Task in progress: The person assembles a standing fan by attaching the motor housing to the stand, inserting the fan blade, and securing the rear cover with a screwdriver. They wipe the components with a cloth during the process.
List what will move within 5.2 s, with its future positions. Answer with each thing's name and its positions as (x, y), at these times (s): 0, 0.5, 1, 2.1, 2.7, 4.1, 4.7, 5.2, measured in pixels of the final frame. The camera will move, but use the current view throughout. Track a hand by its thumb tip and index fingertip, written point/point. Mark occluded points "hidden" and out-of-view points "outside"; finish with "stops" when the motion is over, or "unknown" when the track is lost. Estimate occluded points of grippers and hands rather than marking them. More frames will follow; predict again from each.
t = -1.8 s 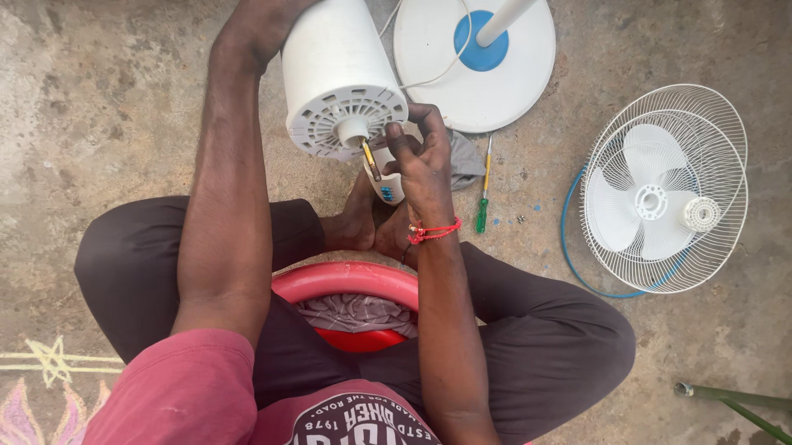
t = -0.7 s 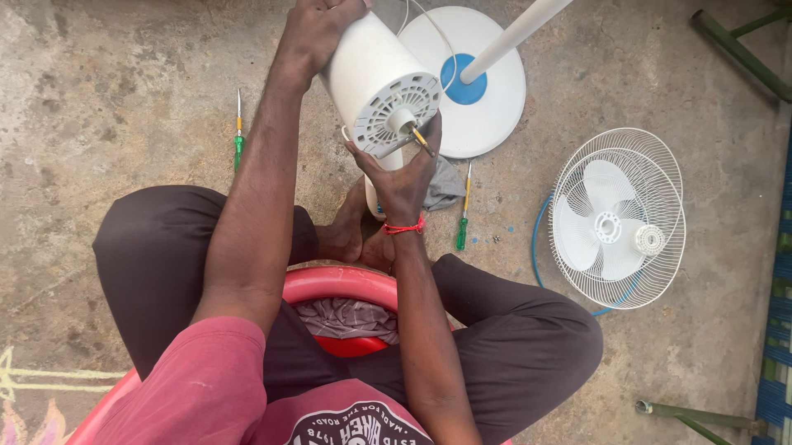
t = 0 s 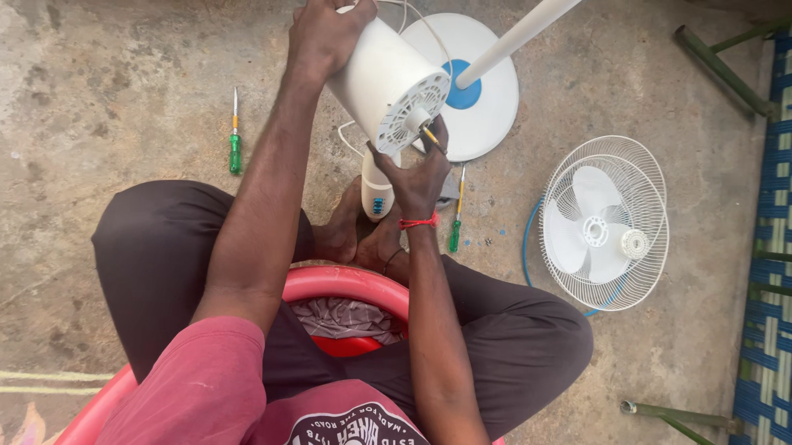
white fan motor housing with control column: (389, 87) (392, 89) (402, 80) (400, 78) (409, 77) (403, 82) (402, 82) (403, 74)
left hand: (367, 7)/(352, 2) (391, 12)/(382, 4) (413, 4)/outside (361, 18)/(390, 15) (364, 42)/(399, 45) (360, 39)/(399, 51) (339, 92)/(370, 102) (359, 124)/(362, 82)
right hand: (371, 148)/(435, 111) (365, 160)/(439, 121) (372, 159)/(448, 120) (357, 128)/(442, 114) (404, 116)/(439, 124) (408, 110)/(411, 137) (409, 108)/(412, 134) (409, 104)/(413, 129)

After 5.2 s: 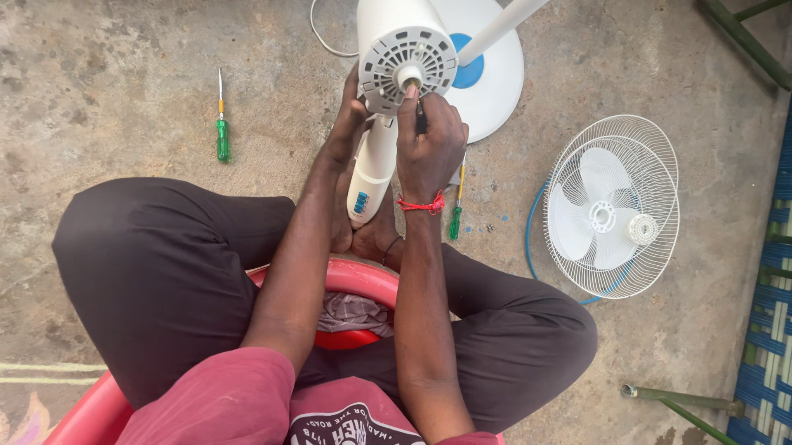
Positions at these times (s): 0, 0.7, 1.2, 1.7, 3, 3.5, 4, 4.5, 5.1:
white fan motor housing with control column: (403, 56) (409, 50) (408, 51) (398, 70) (414, 60) (416, 49) stops
small metal screw: hidden hidden hidden hidden hidden hidden (447, 76) (440, 81) (426, 80)
left hand: (354, 110)/(360, 62) (400, 79)/(352, 26) (393, 77)/(350, 25) (386, 82)/(356, 32) (404, 82)/(367, 38) (404, 76)/(369, 33) (402, 75)/(369, 32) (397, 70)/(364, 28) (396, 68)/(365, 29)
right hand: (409, 91)/(413, 119) (410, 91)/(411, 114) (410, 89)/(410, 116) (474, 123)/(443, 131) (494, 207)/(499, 210) (515, 139)/(520, 138) (451, 89)/(465, 78) (445, 89)/(451, 83) (424, 86)/(430, 78)

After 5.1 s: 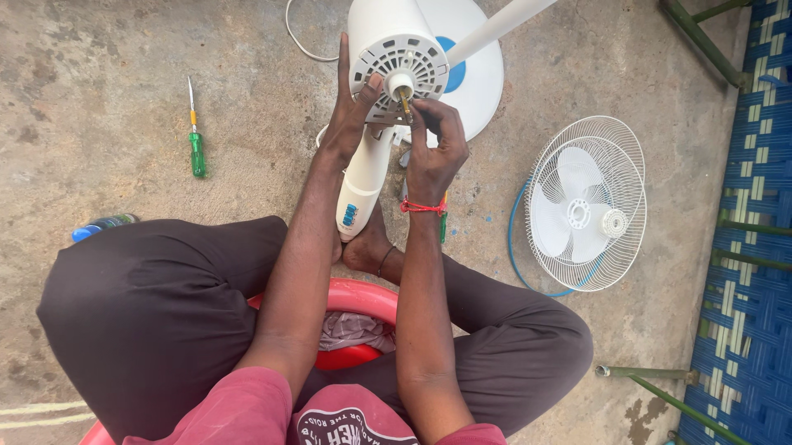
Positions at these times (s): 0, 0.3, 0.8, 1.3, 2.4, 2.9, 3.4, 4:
left hand: (377, 87)/(339, 39) (378, 88)/(341, 40) (378, 90)/(341, 41) (379, 92)/(342, 45) (382, 93)/(343, 45) (381, 97)/(341, 48) (381, 96)/(340, 48) (359, 98)/(341, 49)
right hand: (410, 110)/(416, 102) (392, 113)/(405, 106) (389, 113)/(404, 107) (393, 113)/(405, 104) (395, 119)/(399, 109) stops

